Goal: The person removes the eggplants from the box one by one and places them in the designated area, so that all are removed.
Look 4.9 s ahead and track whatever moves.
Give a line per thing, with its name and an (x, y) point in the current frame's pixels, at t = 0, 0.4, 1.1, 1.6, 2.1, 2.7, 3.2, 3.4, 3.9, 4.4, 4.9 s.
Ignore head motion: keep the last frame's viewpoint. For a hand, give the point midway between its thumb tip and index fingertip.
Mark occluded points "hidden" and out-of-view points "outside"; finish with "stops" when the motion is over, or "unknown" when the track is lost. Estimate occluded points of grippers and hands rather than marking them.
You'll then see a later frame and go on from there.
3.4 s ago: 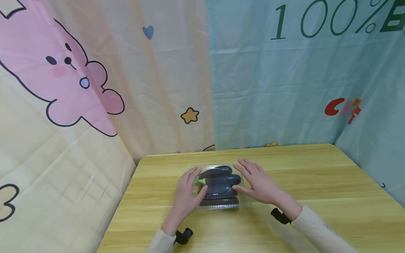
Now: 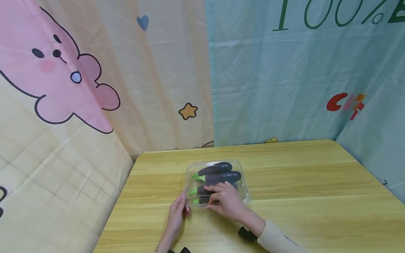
left hand: (184, 193) (185, 193) (185, 192) (185, 193) (186, 193) (192, 198) stops
right hand: (206, 209) (207, 208) (206, 207) (204, 207) (206, 203) (209, 201) (204, 203) (200, 203) (199, 205) (199, 201) (199, 196)

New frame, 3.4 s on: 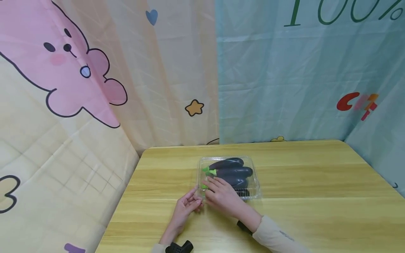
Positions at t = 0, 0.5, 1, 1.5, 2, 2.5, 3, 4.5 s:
right hand: (205, 200) (203, 201) (204, 198) (204, 193) (203, 193) (203, 193) (204, 196) (241, 202)

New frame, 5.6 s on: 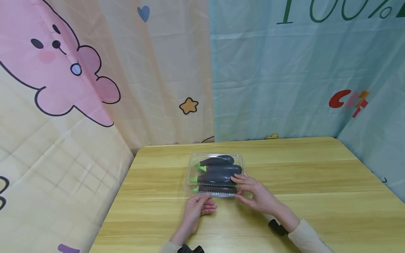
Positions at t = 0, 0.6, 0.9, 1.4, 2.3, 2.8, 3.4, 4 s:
left hand: (210, 198) (226, 198) (227, 200) (227, 198) (228, 199) (226, 199) (186, 192) (187, 187)
right hand: (237, 199) (237, 200) (237, 200) (236, 197) (233, 189) (231, 188) (233, 188) (237, 167)

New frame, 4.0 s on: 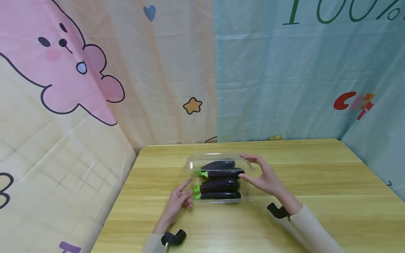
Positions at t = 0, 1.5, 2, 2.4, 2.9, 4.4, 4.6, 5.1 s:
purple eggplant: (218, 166) (218, 166) (218, 166) (218, 166) (219, 172) (260, 166) stops
right hand: (241, 167) (243, 156) (244, 155) (225, 160) (222, 171) (260, 166) stops

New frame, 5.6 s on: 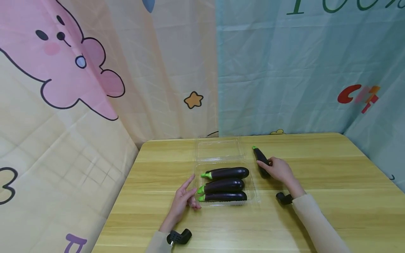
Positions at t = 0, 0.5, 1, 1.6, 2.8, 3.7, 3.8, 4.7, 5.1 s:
purple eggplant: (223, 186) (223, 186) (223, 186) (222, 185) (220, 173) (253, 145) (257, 144) (273, 156) (272, 159)
right hand: (262, 165) (258, 154) (226, 178) (225, 188) (226, 177) (254, 148) (259, 146) (275, 155) (273, 158)

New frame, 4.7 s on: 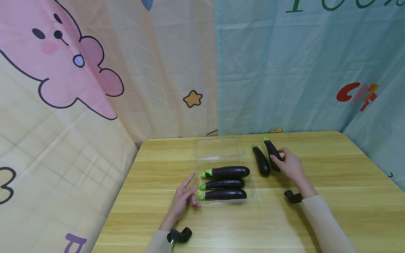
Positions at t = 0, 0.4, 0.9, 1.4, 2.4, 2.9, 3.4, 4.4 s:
purple eggplant: (229, 172) (229, 172) (229, 172) (229, 172) (229, 172) (228, 173) (227, 170) (254, 143)
right hand: (275, 153) (273, 156) (271, 159) (271, 158) (229, 170) (226, 175) (225, 172) (253, 145)

